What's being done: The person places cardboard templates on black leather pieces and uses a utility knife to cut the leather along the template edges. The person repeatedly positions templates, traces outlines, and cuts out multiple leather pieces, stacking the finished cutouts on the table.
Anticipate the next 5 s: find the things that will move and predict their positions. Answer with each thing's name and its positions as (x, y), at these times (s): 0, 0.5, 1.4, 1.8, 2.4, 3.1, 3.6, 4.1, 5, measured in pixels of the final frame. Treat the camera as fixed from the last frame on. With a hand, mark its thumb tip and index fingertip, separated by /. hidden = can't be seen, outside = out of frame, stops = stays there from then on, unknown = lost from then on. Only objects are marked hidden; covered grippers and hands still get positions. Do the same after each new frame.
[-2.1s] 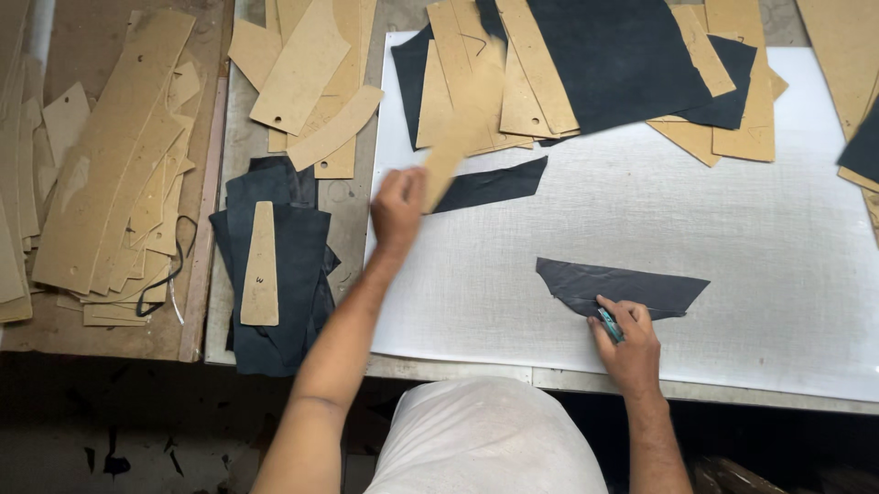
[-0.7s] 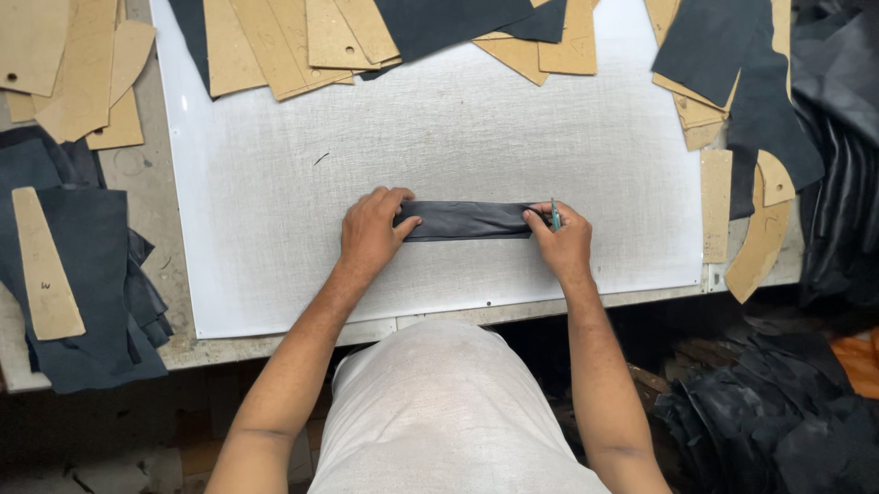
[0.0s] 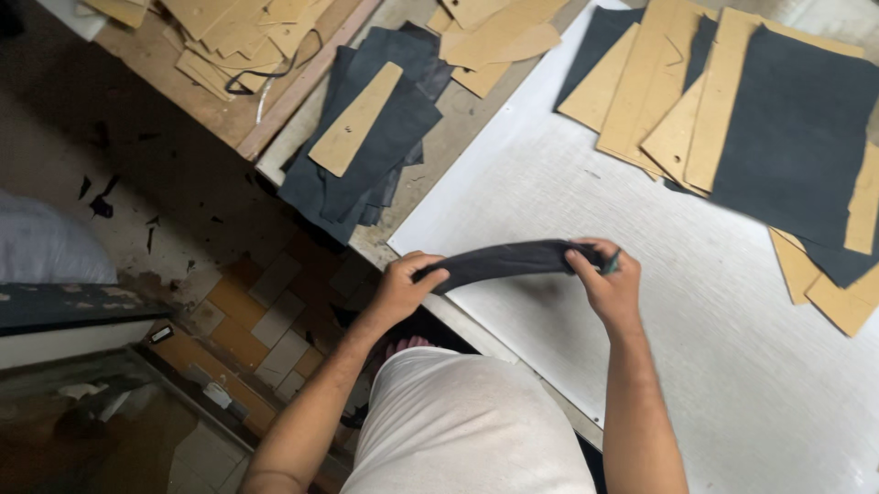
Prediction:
teal utility knife: (610, 262) (399, 161) (727, 462) outside outside outside stops
tapered black leather strip: (505, 261) (381, 138) hidden hidden hidden hidden hidden hidden hidden
slim black leather strip: (505, 257) (381, 131) hidden hidden hidden hidden hidden hidden hidden
left hand: (447, 275)/(447, 261) (353, 170)/(317, 134) (511, 260)/(522, 248) (558, 348)/(582, 314) (529, 322)/(543, 289) (502, 376)/(500, 358) (486, 387)/(483, 375) unknown
right hand: (571, 253)/(576, 244) (397, 170)/(387, 133) (720, 443)/(752, 442) outside outside outside outside outside (664, 458)/(680, 433)

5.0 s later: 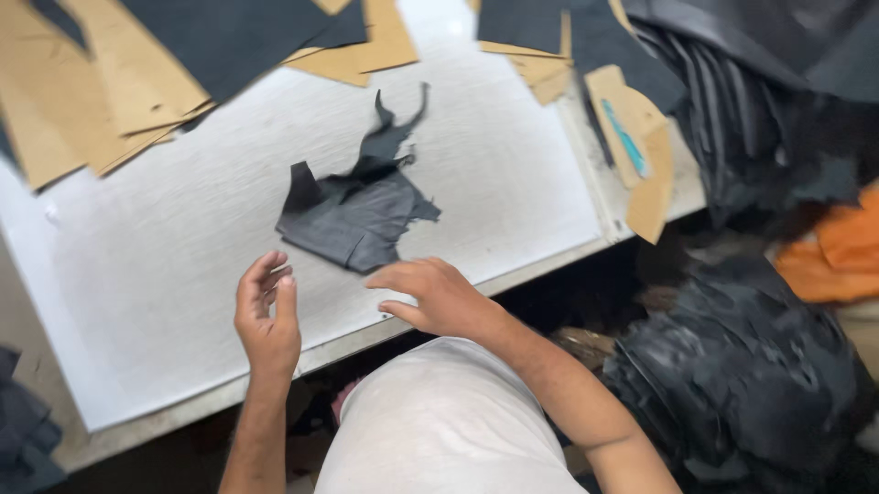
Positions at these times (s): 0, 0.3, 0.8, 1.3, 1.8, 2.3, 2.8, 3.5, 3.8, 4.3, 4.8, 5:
teal utility knife: (625, 139) (625, 139) (625, 139) (625, 139) (625, 139) (625, 139) (625, 139) (627, 124) (656, 167) (574, 194) (427, 238) (439, 246)
short rectangular cardboard template: (617, 126) (617, 126) (617, 126) (617, 126) (617, 126) (617, 126) (617, 126) (617, 126) (627, 126) (501, 153) (357, 269) (359, 267)
large ragged black leather scrap: (354, 213) (355, 208) (366, 219) (205, 188) (216, 214) (206, 215) (213, 225) stops
narrow black leather scrap: (385, 144) (374, 152) (386, 145) (299, 258) (305, 206) (296, 229) (380, 217) (369, 247) (362, 250) (314, 249) stops
left hand: (291, 280)/(280, 255) (323, 240)/(297, 205) (355, 235)/(349, 219) (194, 215)/(142, 175) (141, 285)/(68, 284) (251, 244)/(223, 218) (316, 264)/(301, 271) (310, 306)/(296, 301) (305, 306)/(294, 300) (304, 314)/(266, 302) (324, 317)/(310, 304) (328, 313)/(314, 299)
right hand: (383, 308)/(372, 280) (399, 321)/(389, 307) (403, 310)/(396, 279) (347, 235)/(329, 214) (383, 174)/(375, 153) (341, 192)/(330, 189) (483, 208)/(490, 184) (628, 135)/(637, 111) (633, 162)/(659, 149) (538, 186)/(546, 172) (404, 246)/(401, 222) (414, 250)/(412, 237)

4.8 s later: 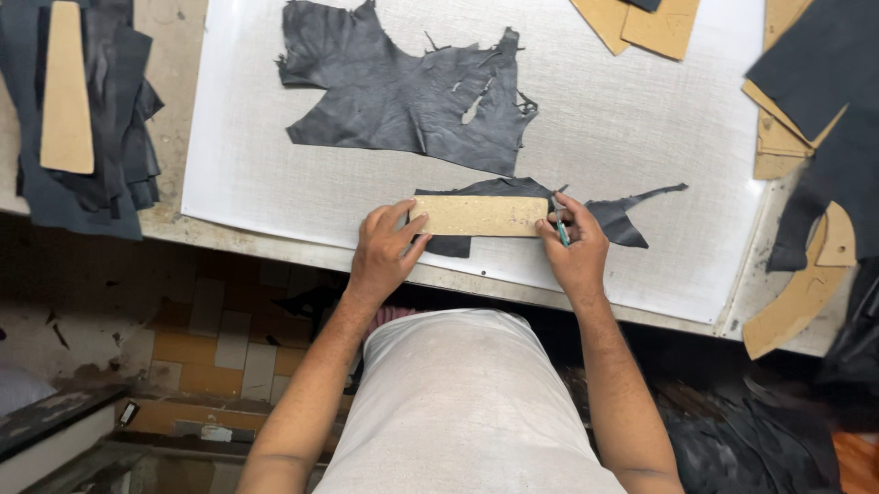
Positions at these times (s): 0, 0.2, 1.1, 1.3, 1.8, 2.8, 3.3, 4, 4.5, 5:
teal utility knife: (560, 229) (564, 242) (468, 199) (499, 205) (572, 217) hidden hidden hidden (580, 231) (519, 299)
short rectangular cardboard template: (479, 215) (482, 215) (487, 212) (488, 212) (486, 215) (506, 224) (503, 228) (495, 217) (488, 232) (186, 111)
narrow black leather scrap: (501, 189) (501, 189) (501, 189) (501, 189) (501, 189) (501, 189) (501, 189) (501, 189) (484, 230) (221, 106)
pointed black leather offcut: hidden hidden hidden hidden hidden hidden hidden (626, 218) (607, 246) (605, 247)
left hand: (426, 239)/(423, 220) (431, 238)/(428, 218) (478, 271)/(474, 234) (481, 271)/(472, 237) (494, 265)/(484, 232) (503, 209)/(533, 214) (484, 216)/(538, 214) (479, 241)/(495, 212) (446, 247)/(446, 229) (240, 155)/(211, 132)
right hand: (539, 224)/(551, 200) (545, 233)/(551, 220) (477, 207)/(464, 184) (452, 211)/(433, 185) (575, 224)/(573, 203) (428, 226)/(434, 217) (441, 270)/(435, 247) (598, 260)/(589, 244) (559, 223)/(576, 204) (510, 290)/(513, 282)

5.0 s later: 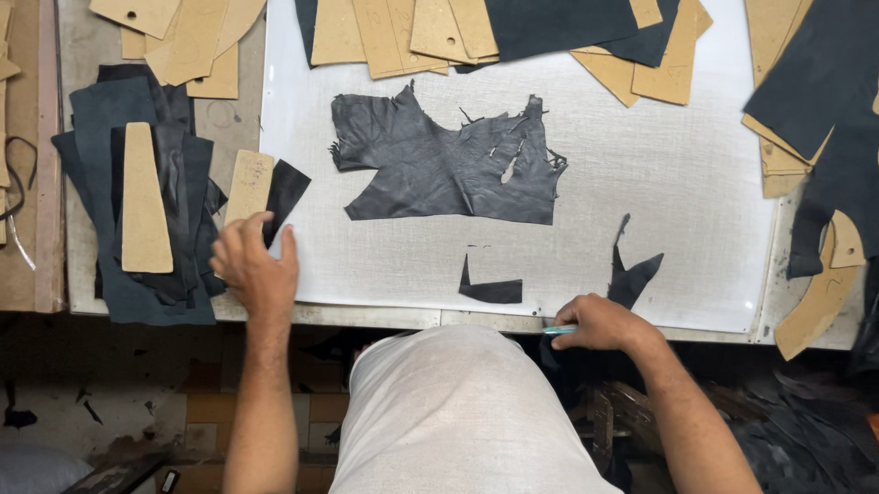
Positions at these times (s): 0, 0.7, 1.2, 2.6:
teal utility knife: (560, 329) (588, 231) (588, 239) (612, 251)
large ragged black leather scrap: (446, 162) (474, 213) (479, 215) (482, 216)
left hand: (292, 231)/(266, 214) (404, 265)/(380, 271) (391, 209)/(379, 216) (462, 262)/(434, 200)
right hand: (552, 323)/(552, 314) (567, 228)/(581, 225) (566, 232)/(588, 208) (578, 244)/(595, 228)

